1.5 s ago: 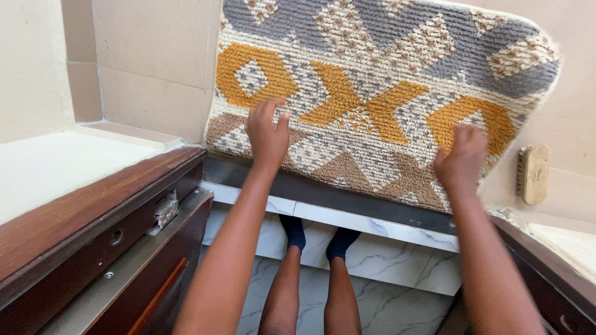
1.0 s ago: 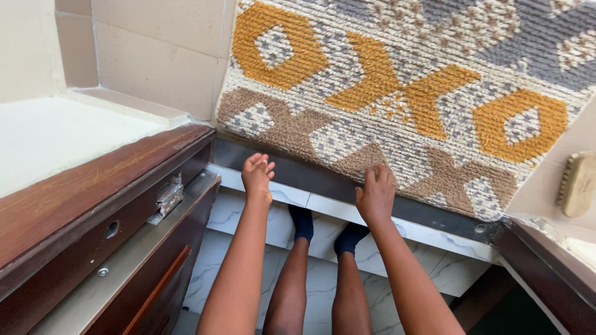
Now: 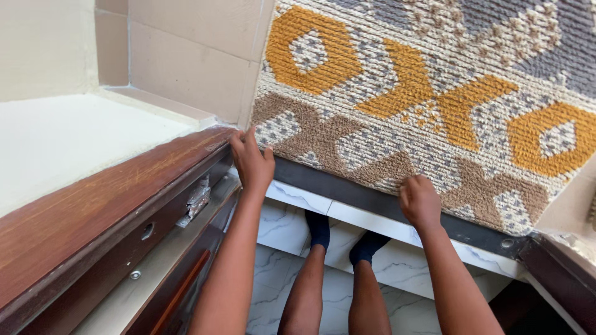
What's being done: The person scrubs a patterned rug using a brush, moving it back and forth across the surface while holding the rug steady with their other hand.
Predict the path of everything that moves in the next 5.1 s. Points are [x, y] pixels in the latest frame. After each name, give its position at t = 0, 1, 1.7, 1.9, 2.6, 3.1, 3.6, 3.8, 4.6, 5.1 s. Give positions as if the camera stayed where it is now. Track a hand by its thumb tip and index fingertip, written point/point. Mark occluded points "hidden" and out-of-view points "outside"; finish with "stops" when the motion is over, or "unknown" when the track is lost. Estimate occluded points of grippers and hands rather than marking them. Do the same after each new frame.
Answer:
patterned grey, yellow and brown rug: [435, 95] [448, 110] stops
wooden scrub brush: [592, 212] [592, 212] [592, 212] [592, 212] [592, 212] [592, 212] [592, 212] [592, 212] [488, 196] [538, 212]
left hand: [270, 149]/[253, 128] [410, 177]/[405, 145] [439, 166]/[426, 138] [429, 167]/[418, 140] [438, 169]/[420, 142] [433, 168]/[443, 143] [457, 166]/[447, 142] [457, 166]/[445, 141] [453, 163]/[441, 140] [452, 165]/[437, 141]
right hand: [399, 193]/[401, 188] [449, 201]/[468, 196] [454, 206]/[475, 204] [453, 208]/[474, 207] [452, 207]/[472, 206] [454, 206]/[476, 205] [455, 209]/[475, 207] [462, 210]/[480, 210] [497, 214]/[549, 210] [537, 221]/outside

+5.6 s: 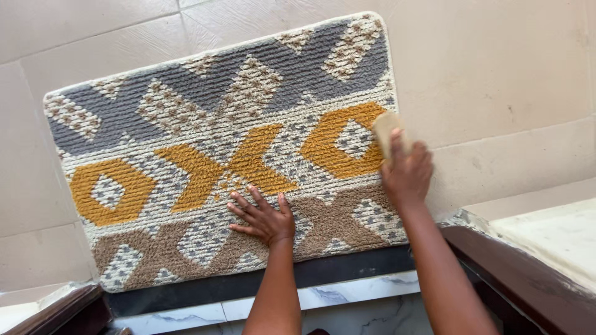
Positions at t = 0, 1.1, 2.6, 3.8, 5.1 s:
wooden scrub brush: [393, 144] [356, 146] [417, 144] [388, 125] [351, 135]
right hand: [393, 153]/[397, 126] [347, 161]/[358, 134] [404, 160]/[423, 133] [383, 138]/[390, 118] [347, 146]/[347, 129]

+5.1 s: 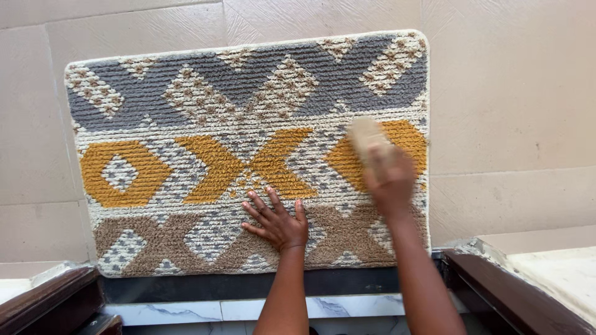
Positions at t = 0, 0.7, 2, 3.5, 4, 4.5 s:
wooden scrub brush: [374, 150] [388, 150] [385, 146] [388, 70] [434, 89] [444, 95]
left hand: [297, 201]/[266, 188] [294, 199]/[263, 187] [358, 168]/[348, 133] [357, 170]/[343, 134] stops
right hand: [369, 161]/[373, 143] [380, 174]/[393, 148] [370, 172]/[390, 147] [379, 98]/[390, 74] [412, 119]/[426, 94] [419, 126]/[435, 104]

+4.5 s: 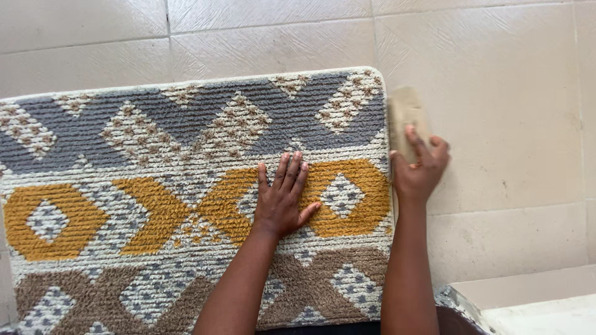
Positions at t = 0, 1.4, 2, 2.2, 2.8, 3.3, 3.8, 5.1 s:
wooden scrub brush: [410, 124] [390, 187] [426, 188] [347, 174] [338, 177] [361, 171] [348, 171] [141, 168]
left hand: [319, 203]/[305, 164] [319, 201]/[304, 163] [319, 202]/[303, 163] [319, 203]/[303, 164] [319, 202]/[302, 162] [318, 200]/[302, 160] [196, 219]/[161, 190] [193, 222]/[158, 198]
right hand: [387, 156]/[401, 133] [379, 206]/[393, 189] [403, 208]/[418, 193] [347, 201]/[361, 180] [345, 195]/[353, 176] [349, 197]/[365, 180] [338, 193]/[352, 175] [157, 187]/[142, 173]

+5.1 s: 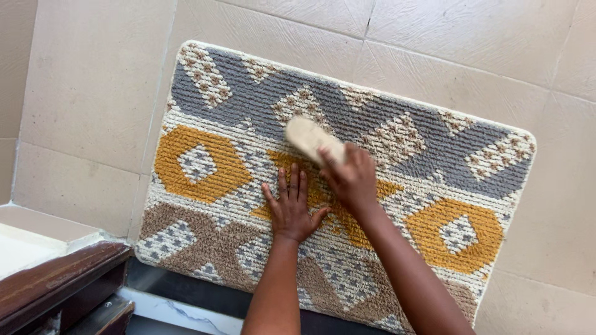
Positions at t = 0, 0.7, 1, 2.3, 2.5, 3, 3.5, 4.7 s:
wooden scrub brush: [319, 145] [301, 144] [419, 88] [496, 146] [488, 190] [452, 253] [457, 249] [360, 245]
left hand: [327, 207]/[301, 172] [326, 205]/[301, 169] [326, 204]/[300, 169] [322, 205]/[296, 169] [323, 203]/[296, 168] [320, 207]/[293, 171] [312, 250]/[272, 242] [314, 245]/[277, 236]
right hand: [322, 167]/[321, 151] [313, 160]/[310, 144] [400, 110]/[414, 91] [480, 159]/[500, 148] [477, 212]/[492, 201] [432, 271]/[454, 259] [439, 271]/[460, 258] [348, 271]/[370, 247]

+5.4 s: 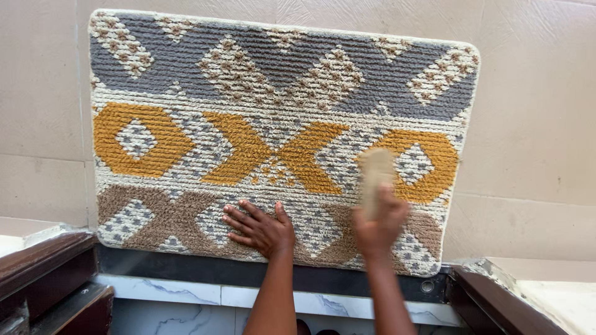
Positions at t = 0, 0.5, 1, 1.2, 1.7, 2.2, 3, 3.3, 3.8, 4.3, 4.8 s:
wooden scrub brush: [377, 183] [393, 172] [338, 216] [397, 208] [353, 225] [473, 229] [412, 202] [394, 197] [351, 182] [467, 205] [431, 211]
right hand: [362, 204]/[384, 182] [385, 192]/[400, 171] [338, 235]/[348, 216] [387, 230]/[399, 212] [344, 246]/[356, 228] [448, 237]/[476, 230] [400, 221]/[417, 207] [389, 217]/[397, 202] [357, 199]/[364, 186] [450, 225]/[469, 213] [416, 227]/[441, 216]

